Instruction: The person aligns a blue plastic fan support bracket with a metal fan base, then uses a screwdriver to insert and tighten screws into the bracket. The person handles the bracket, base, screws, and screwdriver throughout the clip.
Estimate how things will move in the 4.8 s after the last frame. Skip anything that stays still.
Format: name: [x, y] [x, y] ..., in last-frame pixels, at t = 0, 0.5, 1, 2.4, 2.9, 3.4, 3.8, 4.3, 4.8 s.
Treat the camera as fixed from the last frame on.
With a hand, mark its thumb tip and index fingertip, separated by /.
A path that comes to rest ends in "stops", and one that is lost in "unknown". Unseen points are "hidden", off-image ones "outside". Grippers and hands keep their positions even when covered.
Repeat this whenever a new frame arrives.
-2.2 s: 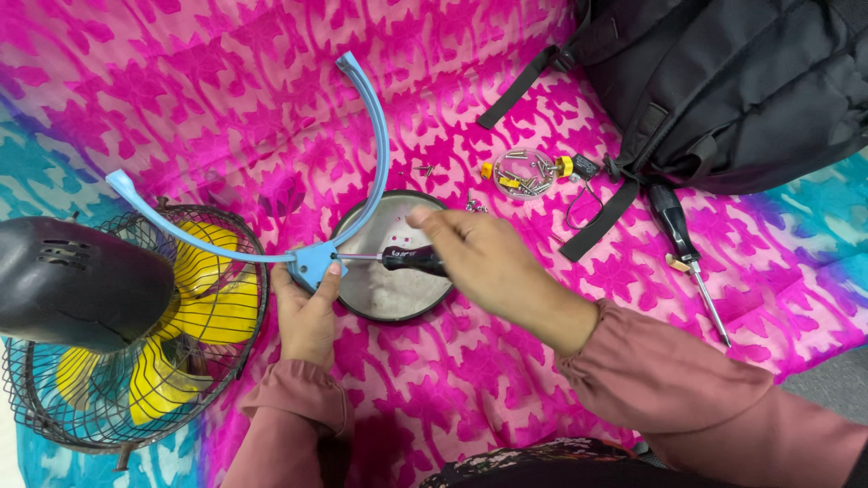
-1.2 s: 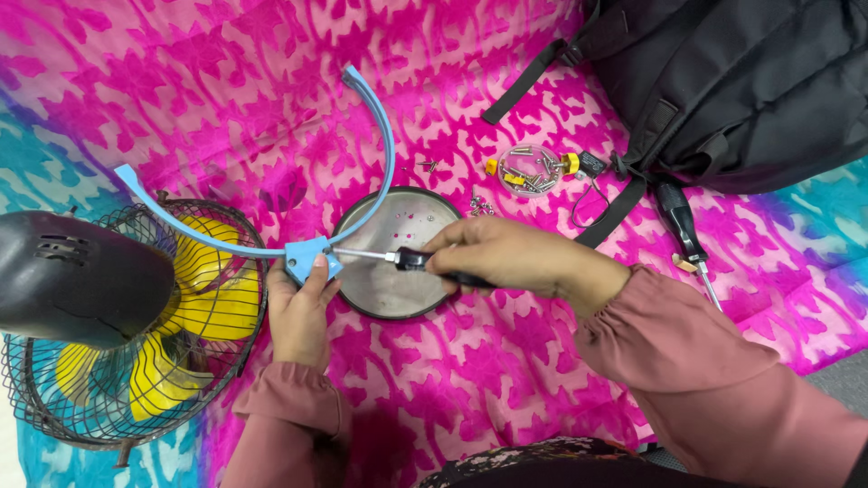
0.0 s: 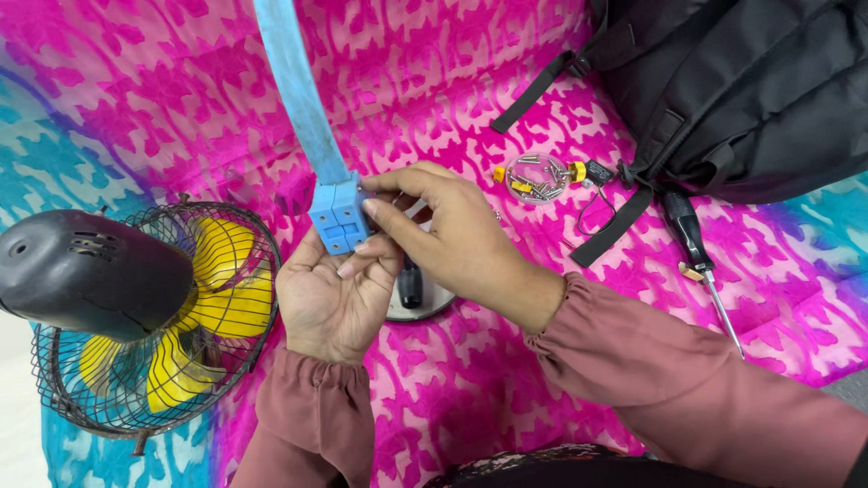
blue plastic U-shaped fan bracket: [338, 210] [327, 221] [314, 221] [345, 209] [355, 231] [326, 220] [319, 216] [340, 222] [371, 204]
left hand: [323, 222]/[346, 194] [327, 231]/[344, 211] [306, 224]/[336, 203] [324, 215]/[360, 198] [302, 195]/[372, 188] [293, 182]/[349, 158] [284, 176]/[344, 143] [307, 187]/[349, 176] [261, 161]/[405, 170]
right hand: [374, 208]/[369, 186] [362, 211]/[355, 195] [353, 215]/[346, 197] [380, 220]/[416, 194] [354, 268]/[384, 209] [351, 262]/[371, 206] [349, 261]/[361, 210] [349, 274]/[345, 209] [373, 228]/[400, 192]

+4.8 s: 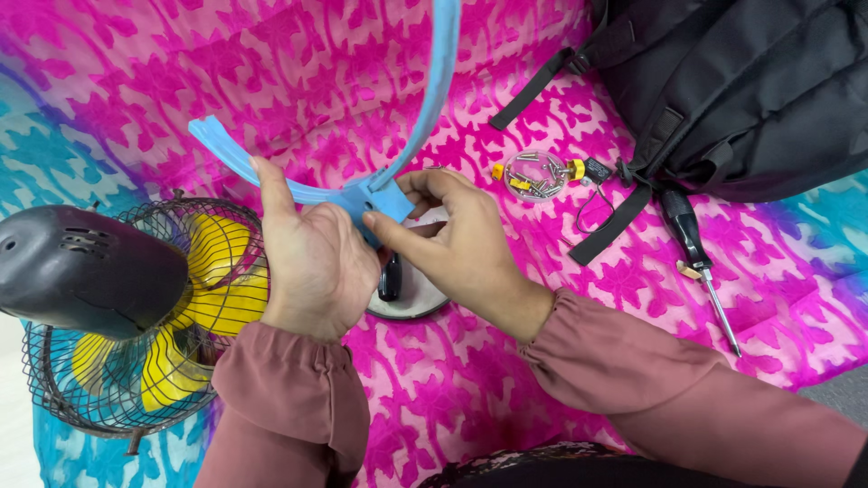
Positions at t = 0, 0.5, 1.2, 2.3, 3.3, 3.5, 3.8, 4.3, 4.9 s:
blue plastic U-shaped fan bracket: [372, 201] [374, 196] [366, 194] [371, 198] [370, 199] [366, 199] [368, 204] [370, 209] [344, 200]
left hand: [261, 156]/[406, 166] [335, 168]/[371, 172] [319, 166]/[361, 174] [325, 168]/[366, 175] [347, 180]/[327, 171] [341, 176]/[323, 168] [345, 180]/[327, 175] [352, 179]/[332, 173] [365, 176]/[336, 164]
right hand: [373, 224]/[401, 189] [393, 192]/[388, 189] [396, 193]/[385, 198] [393, 196]/[391, 203] [385, 203]/[390, 184] [381, 211]/[386, 189] [388, 210]/[390, 195] [395, 215]/[391, 203] [387, 203]/[397, 209]

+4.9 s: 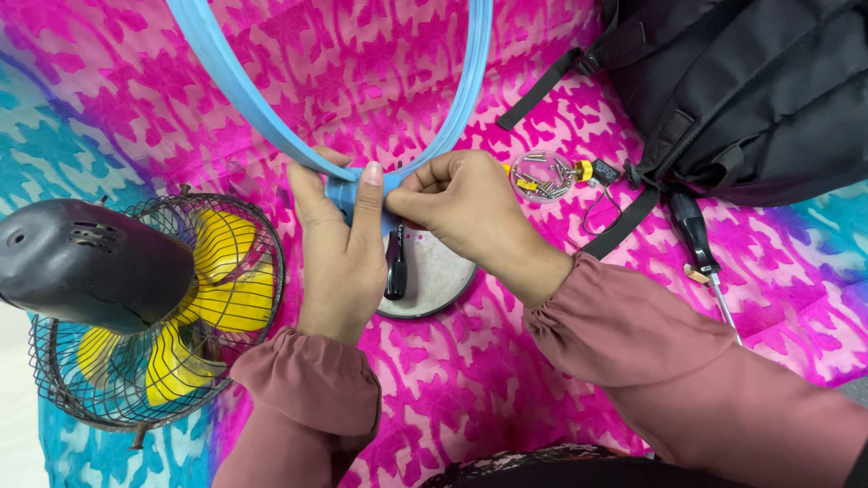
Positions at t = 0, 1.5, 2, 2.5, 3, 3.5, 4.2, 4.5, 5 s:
blue plastic U-shaped fan bracket: [350, 192] [351, 190] [344, 193] [348, 197] [369, 202] [381, 228] [368, 231] stops
left hand: [371, 168]/[342, 156] [363, 183]/[330, 170] [355, 177]/[323, 166] [362, 183]/[330, 172] [356, 182]/[324, 174] [369, 204]/[341, 199] [358, 202]/[336, 200] [346, 198]/[325, 201] [349, 199]/[327, 207]
right hand: [393, 196]/[403, 203] [391, 196]/[401, 181] [388, 216]/[395, 193] [394, 190]/[404, 197] [389, 205]/[396, 184] [393, 223]/[403, 222] [387, 235]/[400, 222] stops

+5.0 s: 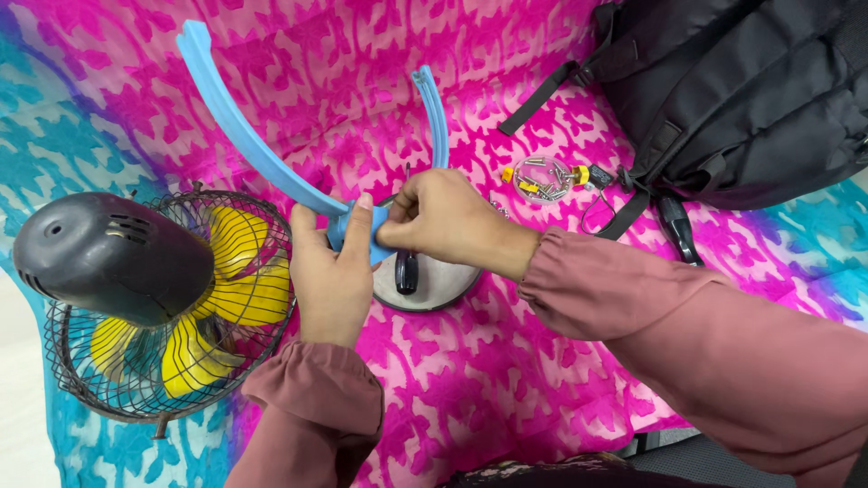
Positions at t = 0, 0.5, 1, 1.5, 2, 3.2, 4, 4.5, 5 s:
blue plastic U-shaped fan bracket: [374, 230] [376, 236] [375, 253] [375, 251] [375, 253] [373, 264] [377, 264] [381, 265] [384, 263]
left hand: [364, 199]/[340, 206] [366, 210]/[337, 215] [367, 216]/[350, 228] [368, 224]/[340, 227] [365, 224]/[342, 233] [362, 238]/[346, 229] [363, 235]/[345, 237] [363, 233]/[353, 233] [365, 236]/[356, 234]
right hand: [390, 232]/[403, 226] [390, 225]/[393, 236] [398, 256]/[395, 240] [387, 236]/[396, 246] [392, 237]/[400, 246] [392, 263]/[404, 252] [389, 249]/[399, 251] [400, 266]/[398, 247] [391, 252]/[412, 252]

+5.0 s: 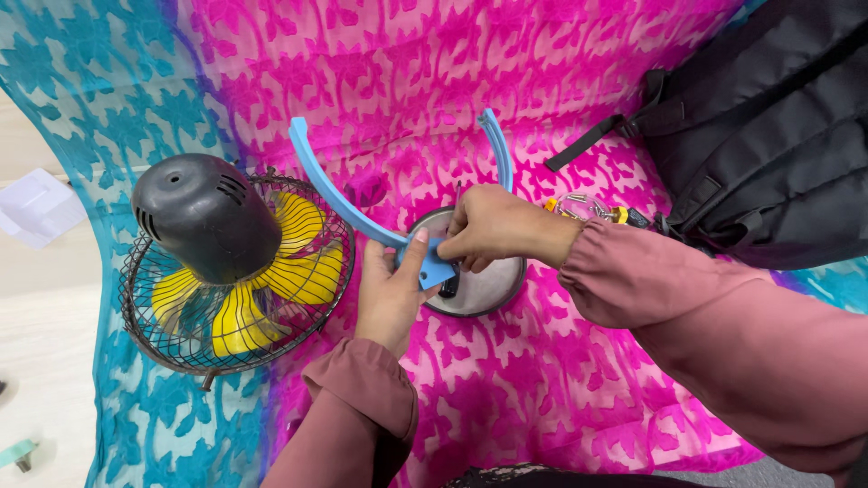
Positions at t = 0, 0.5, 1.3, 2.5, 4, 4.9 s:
blue plastic U-shaped fan bracket: [430, 263] [431, 270] [432, 269] [433, 270] [422, 265] [461, 253]
left hand: [420, 235]/[408, 233] [428, 246]/[418, 244] [424, 248]/[412, 243] [430, 247]/[416, 242] [415, 243]/[402, 239] [450, 233]/[449, 229]
right hand: [441, 252]/[457, 258] [454, 276]/[459, 260] [446, 273]/[460, 273] [442, 270]/[458, 278] [439, 270]/[452, 260] [479, 265]/[486, 249]

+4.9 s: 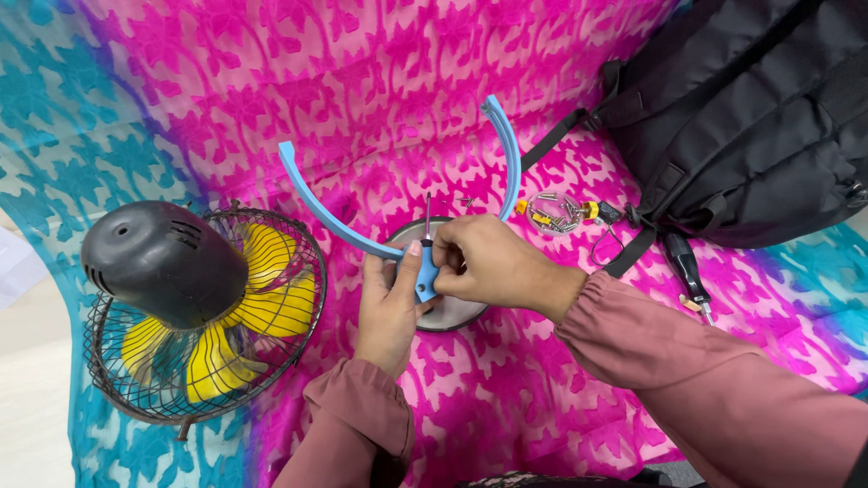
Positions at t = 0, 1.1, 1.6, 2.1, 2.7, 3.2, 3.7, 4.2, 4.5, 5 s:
blue plastic U-shaped fan bracket: [425, 268] [440, 268] [441, 269] [438, 257] stops
left hand: [409, 250]/[410, 245] [426, 247]/[425, 246] [430, 252]/[423, 246] [442, 261]/[416, 242] [446, 269]/[426, 246] stops
right hand: [441, 280]/[448, 262] [456, 272]/[468, 263] [458, 275]/[466, 259] [457, 256]/[460, 251] [454, 271]/[473, 260] [467, 255]/[473, 251] [458, 259]/[466, 254] [460, 275]/[472, 260] [460, 261]/[471, 257] [456, 266]/[470, 262]

